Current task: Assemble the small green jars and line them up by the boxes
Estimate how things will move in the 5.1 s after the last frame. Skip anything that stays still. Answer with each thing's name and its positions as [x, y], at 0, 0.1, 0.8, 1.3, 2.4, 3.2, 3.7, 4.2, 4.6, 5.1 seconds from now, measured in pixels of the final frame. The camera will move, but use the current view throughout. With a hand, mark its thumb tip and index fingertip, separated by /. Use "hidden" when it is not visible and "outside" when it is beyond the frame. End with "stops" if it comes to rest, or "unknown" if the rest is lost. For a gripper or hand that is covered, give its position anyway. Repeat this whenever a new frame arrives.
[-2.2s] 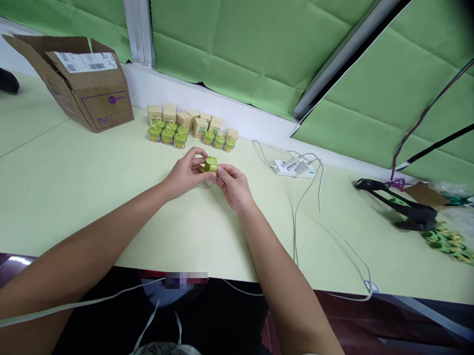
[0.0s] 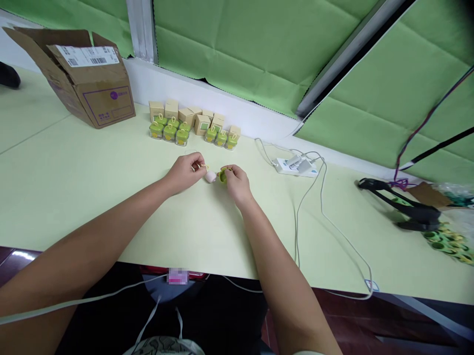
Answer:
green jar lid: [223, 175] [219, 180] [221, 185] [223, 185] [223, 185] [222, 177] [213, 184] stops
small yellow ring handle: [203, 166] [203, 167] [204, 176] [202, 182] [201, 182] [209, 177] hidden hidden hidden hidden
left hand: [204, 169]/[202, 170] [204, 171]/[203, 170] [204, 178]/[203, 178] [179, 142]/[180, 143] [201, 185]/[207, 181] [205, 179]/[207, 179] [204, 181]/[204, 187] [206, 182]/[206, 188] [206, 183]/[206, 189] [206, 184]/[209, 190]

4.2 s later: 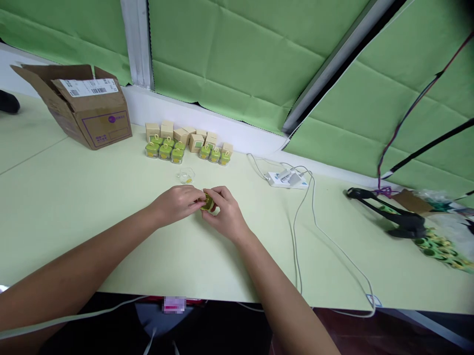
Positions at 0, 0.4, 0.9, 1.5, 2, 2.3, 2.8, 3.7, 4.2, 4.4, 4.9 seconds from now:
left hand: [202, 201]/[202, 207] [202, 202]/[202, 208] [202, 203]/[205, 209] [202, 201]/[207, 204] [199, 203]/[197, 211] [202, 204]/[203, 210] [205, 196]/[206, 186] [208, 201]/[205, 195] stops

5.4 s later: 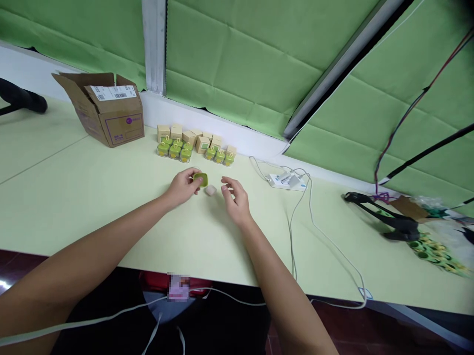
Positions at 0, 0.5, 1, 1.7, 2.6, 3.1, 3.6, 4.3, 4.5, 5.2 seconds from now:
green jar lid: [201, 179] [198, 178] [203, 184] [203, 188] [202, 192] stops
left hand: [206, 180]/[203, 178] [199, 180]/[199, 173] [204, 188]/[208, 178] [211, 195]/[213, 185] [207, 195]/[208, 186] [208, 199]/[209, 193] [208, 201]/[210, 195] [208, 201]/[210, 196] [209, 199]/[210, 194] [211, 198]/[215, 186]
right hand: [220, 190]/[218, 179] [212, 191]/[214, 183] [214, 188]/[218, 182] [213, 190]/[217, 182] [208, 195]/[210, 185] [207, 197]/[206, 187] [207, 197]/[205, 190] [206, 199]/[204, 190] [206, 198]/[207, 189] [206, 195]/[212, 185]

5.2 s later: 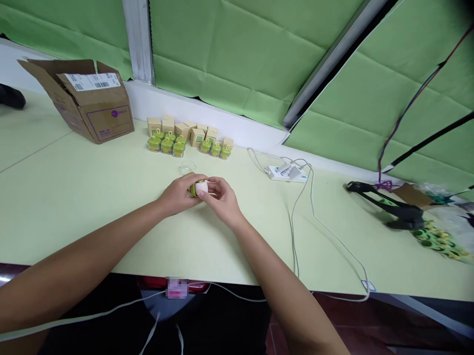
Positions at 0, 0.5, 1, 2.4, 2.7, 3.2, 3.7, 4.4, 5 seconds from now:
green jar lid: [194, 189] [208, 185] [208, 183] [205, 185] [206, 187] [201, 190] [199, 176] [167, 153] [172, 153]
clear jar base: [187, 170] [187, 170] [187, 170] [198, 191] [198, 192] [199, 195] [184, 178] [168, 159] [173, 160]
left hand: [205, 195]/[209, 181] [204, 191]/[210, 178] [209, 193]/[209, 173] [205, 200]/[208, 182] [205, 200]/[208, 183] [204, 201]/[209, 190] [203, 198]/[198, 195] [197, 200]/[189, 201] [196, 200]/[190, 202]
right hand: [198, 192]/[206, 181] [197, 192]/[207, 182] [214, 178]/[209, 183] [212, 182]/[208, 184] [213, 184]/[208, 185] [205, 188]/[203, 189] [202, 175]/[200, 177] [173, 150]/[172, 154] [177, 152]/[175, 154]

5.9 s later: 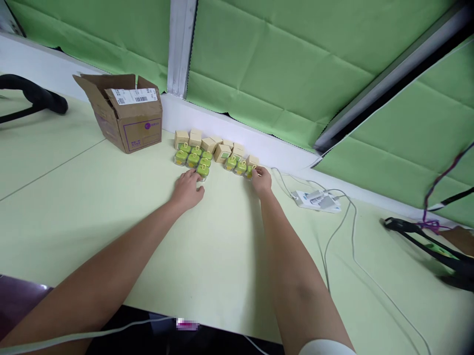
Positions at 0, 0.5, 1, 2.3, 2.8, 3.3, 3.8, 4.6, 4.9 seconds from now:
green jar lid with ring: [251, 170] [244, 184] [229, 214] [229, 216] [229, 217] [228, 217] [229, 217] [226, 209] [241, 201]
clear jar base: [250, 176] [242, 191] [227, 222] [227, 225] [227, 226] [227, 226] [227, 226] [224, 216] [222, 211]
left hand: [201, 187]/[202, 182] [218, 198]/[218, 189] [234, 226]/[233, 217] [234, 227]/[231, 219] [234, 228]/[231, 219] [234, 228]/[232, 219] [234, 230]/[232, 220] [230, 223]/[227, 212] [229, 223]/[227, 203]
right hand: [254, 170]/[253, 169] [249, 181]/[250, 184] [246, 225]/[242, 219] unknown

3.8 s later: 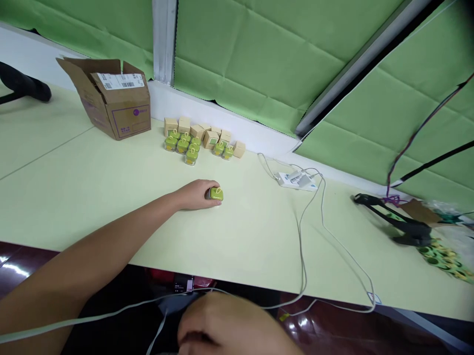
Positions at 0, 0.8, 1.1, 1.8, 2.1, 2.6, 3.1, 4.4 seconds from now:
green jar lid with ring: [216, 193] [214, 187] [226, 179] [223, 174] [224, 178] stops
clear jar base: [215, 200] [212, 192] [210, 188] [214, 195] [214, 195] hidden hidden hidden
pale pink jar insert: hidden hidden [221, 184] [216, 176] [216, 181] stops
left hand: [221, 203]/[219, 196] [217, 198]/[215, 190] [217, 198]/[215, 183] [224, 183]/[220, 170] [221, 186]/[221, 174] [215, 185]/[221, 178] [217, 185]/[220, 180] [218, 185]/[229, 176]
right hand: outside [218, 182]/[215, 184] [235, 173]/[232, 177] [231, 174]/[230, 170] [223, 176]/[219, 170] [221, 178]/[217, 173] [220, 177]/[215, 176] [222, 176]/[220, 174]

